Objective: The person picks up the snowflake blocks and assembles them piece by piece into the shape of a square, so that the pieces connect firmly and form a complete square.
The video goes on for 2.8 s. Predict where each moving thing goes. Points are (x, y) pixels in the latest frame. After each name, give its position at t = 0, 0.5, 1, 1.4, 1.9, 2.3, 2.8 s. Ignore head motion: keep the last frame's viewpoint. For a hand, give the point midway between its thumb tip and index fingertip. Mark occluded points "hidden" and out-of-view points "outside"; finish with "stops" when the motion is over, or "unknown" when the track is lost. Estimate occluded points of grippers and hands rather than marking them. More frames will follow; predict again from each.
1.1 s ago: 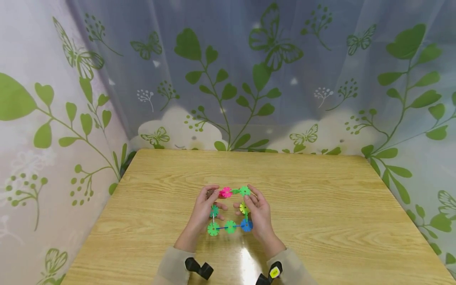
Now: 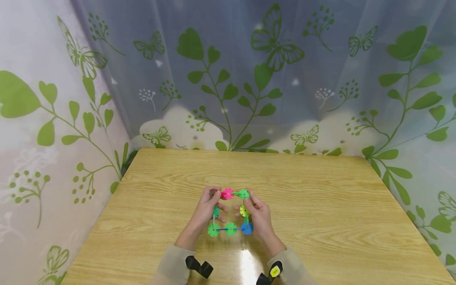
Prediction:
square frame of colorful snowflake blocks: (231, 212) (231, 211) (232, 210) (234, 211) (238, 210) stops
right hand: (245, 189) (244, 188) (247, 187) (248, 189) (256, 189) (259, 189) (256, 190)

